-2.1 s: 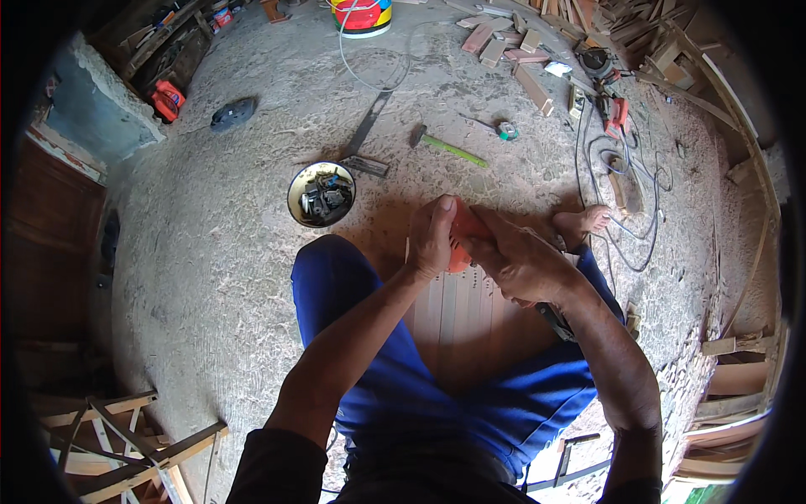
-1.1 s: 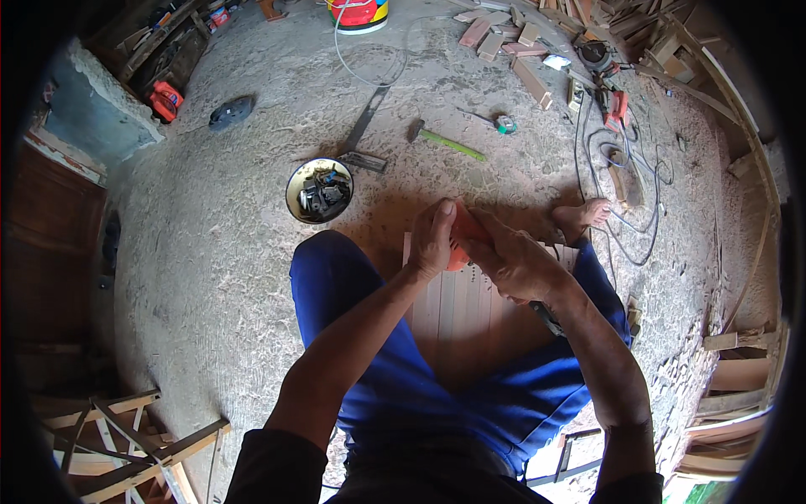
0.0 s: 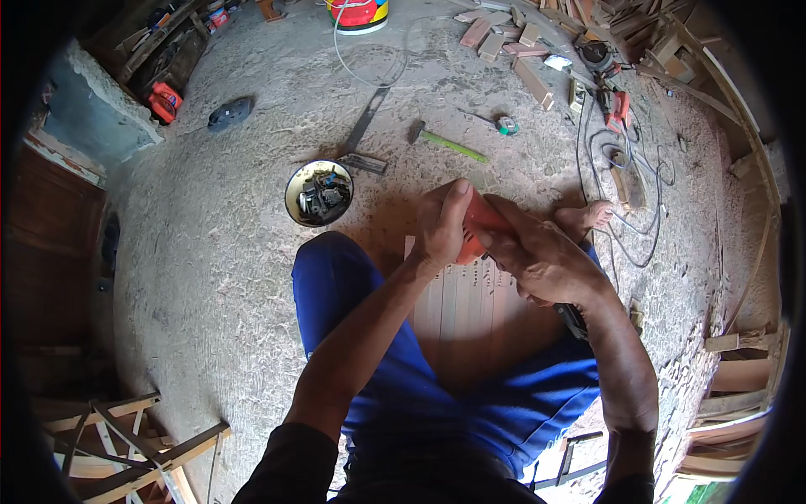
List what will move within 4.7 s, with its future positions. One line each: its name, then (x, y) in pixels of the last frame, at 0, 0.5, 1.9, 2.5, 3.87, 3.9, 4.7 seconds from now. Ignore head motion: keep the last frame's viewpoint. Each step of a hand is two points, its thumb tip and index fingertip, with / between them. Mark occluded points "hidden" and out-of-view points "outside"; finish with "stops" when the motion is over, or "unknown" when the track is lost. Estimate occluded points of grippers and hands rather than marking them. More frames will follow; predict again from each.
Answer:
red electric drill: (480, 223) (478, 226) (473, 227) (469, 233) (465, 240) (467, 239) (480, 228)
left hand: (461, 182)/(473, 211) (460, 186)/(474, 214) (457, 192)/(464, 213) (451, 197)/(459, 222) (452, 208)/(463, 229) (453, 208)/(463, 230) (463, 190)/(471, 216)
right hand: (487, 244)/(487, 204) (484, 243)/(488, 214) (478, 240)/(484, 215) (473, 245)/(481, 216) (478, 258)/(466, 235) (478, 259)/(467, 236) (484, 252)/(490, 206)

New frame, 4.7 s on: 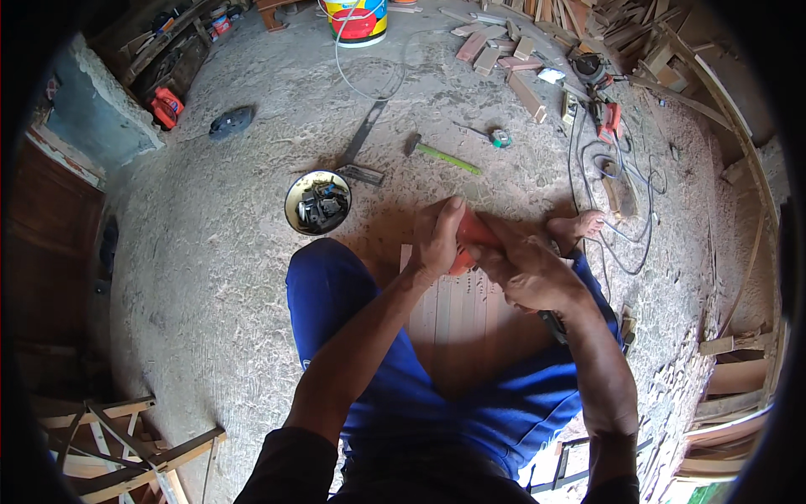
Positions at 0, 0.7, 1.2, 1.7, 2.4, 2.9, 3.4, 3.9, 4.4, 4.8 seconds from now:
right hand: (476, 256)/(482, 213) (476, 249)/(479, 203) (474, 243)/(472, 198) (475, 239)/(475, 203) (467, 244)/(471, 209) (477, 245)/(480, 200) (473, 246)/(478, 204) (474, 246)/(478, 205) (472, 240)/(476, 203) (472, 239)/(473, 204)

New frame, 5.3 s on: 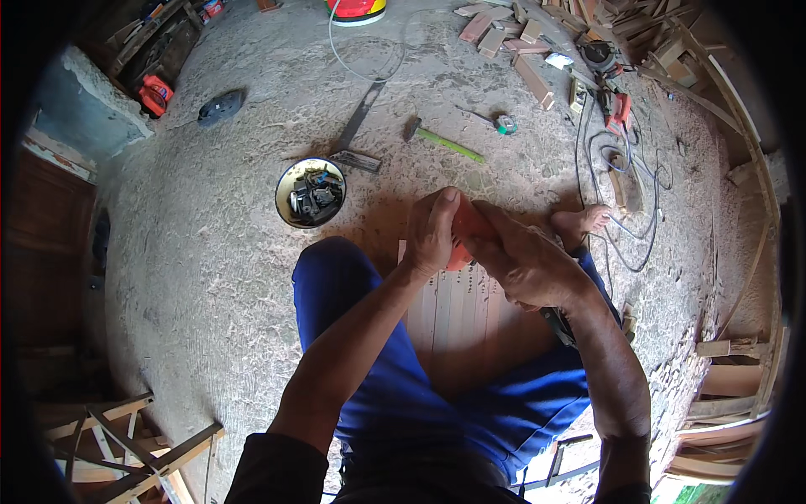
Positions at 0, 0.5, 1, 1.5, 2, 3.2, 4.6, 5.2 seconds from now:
left hand: (451, 190)/(458, 216) (451, 201)/(453, 220) (449, 204)/(454, 222) (451, 214)/(453, 227) (445, 202)/(455, 226) (455, 184)/(464, 213) (449, 191)/(460, 217) (448, 194)/(453, 217)

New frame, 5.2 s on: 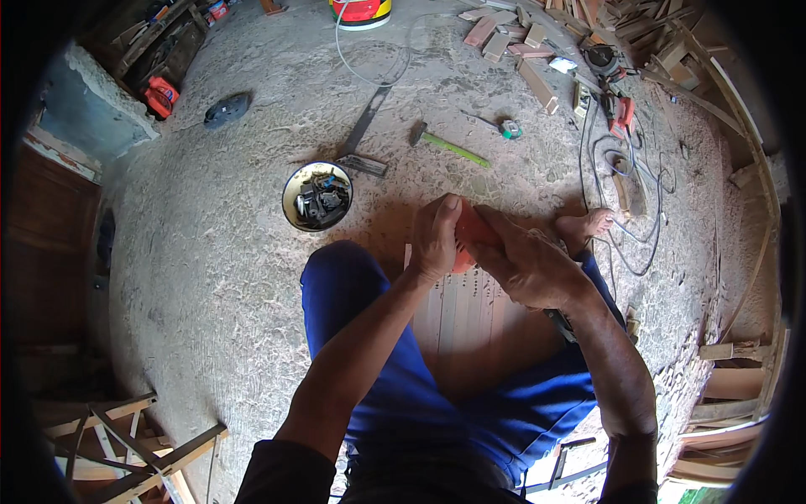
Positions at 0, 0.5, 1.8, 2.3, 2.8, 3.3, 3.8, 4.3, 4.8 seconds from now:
red electric drill: (471, 233) (471, 234) (471, 235) (490, 229) (486, 226) (486, 228) (482, 227) (471, 230) (469, 228)
left hand: (454, 199)/(459, 221) (453, 205)/(459, 225) (451, 198)/(463, 225) (472, 187)/(479, 218) (462, 190)/(477, 219) (467, 203)/(469, 207) (467, 195)/(470, 215) (449, 194)/(462, 219) (442, 188)/(457, 216)
right hand: (477, 248)/(478, 210) (477, 250)/(478, 212) (478, 253)/(476, 215) (499, 262)/(498, 200) (493, 254)/(494, 196) (489, 256)/(491, 202) (488, 250)/(488, 200) (480, 255)/(479, 206) (477, 255)/(472, 206)

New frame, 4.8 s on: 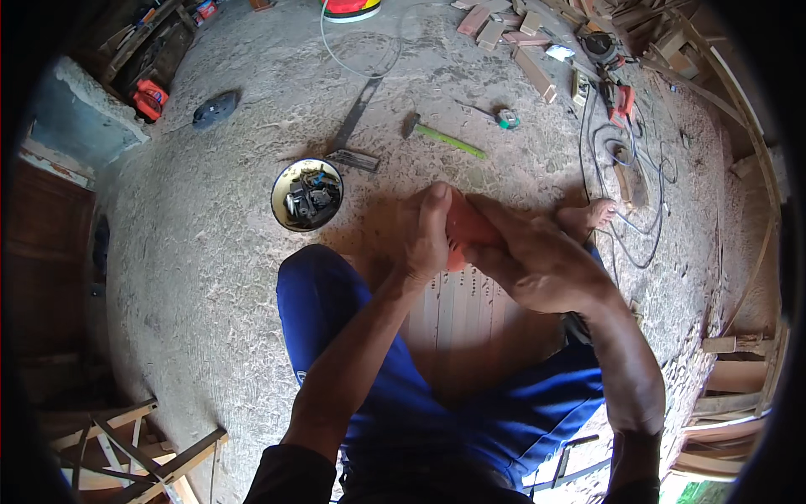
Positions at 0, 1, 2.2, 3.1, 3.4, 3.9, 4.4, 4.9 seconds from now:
red electric drill: (469, 227) (472, 250) (470, 245) (467, 250) (466, 252) (466, 247) (522, 255) (532, 250)
left hand: (439, 183)/(455, 213) (453, 213)/(466, 236) (446, 205)/(462, 229) (446, 214)/(457, 236) (445, 217)/(456, 239) (446, 208)/(456, 231) (506, 198)/(504, 222) (436, 351)/(465, 338)
right hand: (477, 256)/(472, 203) (480, 286)/(486, 227) (475, 268)/(482, 222) (473, 273)/(477, 223) (473, 276)/(477, 227) (470, 271)/(471, 223) (508, 300)/(525, 218) (525, 288)/(552, 241)

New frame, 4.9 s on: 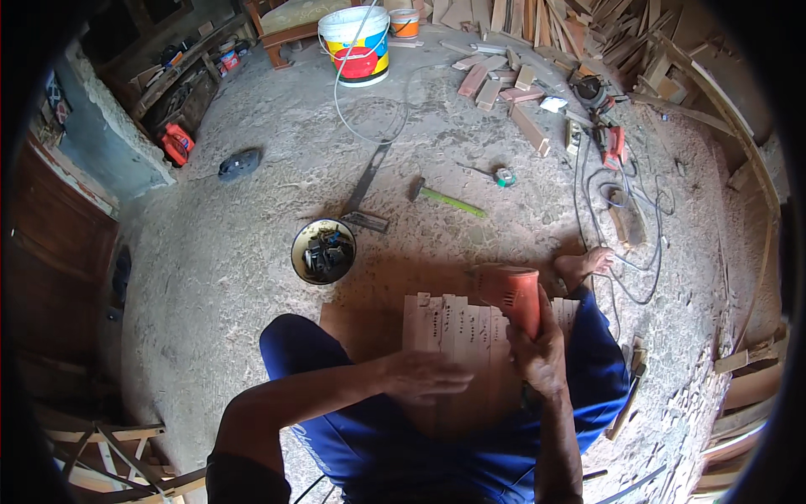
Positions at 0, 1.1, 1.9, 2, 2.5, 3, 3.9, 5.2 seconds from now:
red electric drill: (518, 296) (462, 305) (452, 306) (453, 306) (449, 306) (449, 307) (439, 316) (440, 316)
left hand: (437, 393)/(464, 381) (446, 271)/(459, 290) (437, 269)/(450, 293) (437, 269)/(450, 292) (433, 268)/(448, 291) (432, 271)/(443, 294) (419, 286)/(438, 301) (420, 290)/(434, 302)
right hand: (512, 330)/(537, 287) (462, 336)/(474, 289) (451, 328)/(461, 288) (450, 328)/(461, 287) (447, 327)/(459, 289) (445, 330)/(453, 293) (439, 337)/(443, 297) (443, 336)/(441, 296)

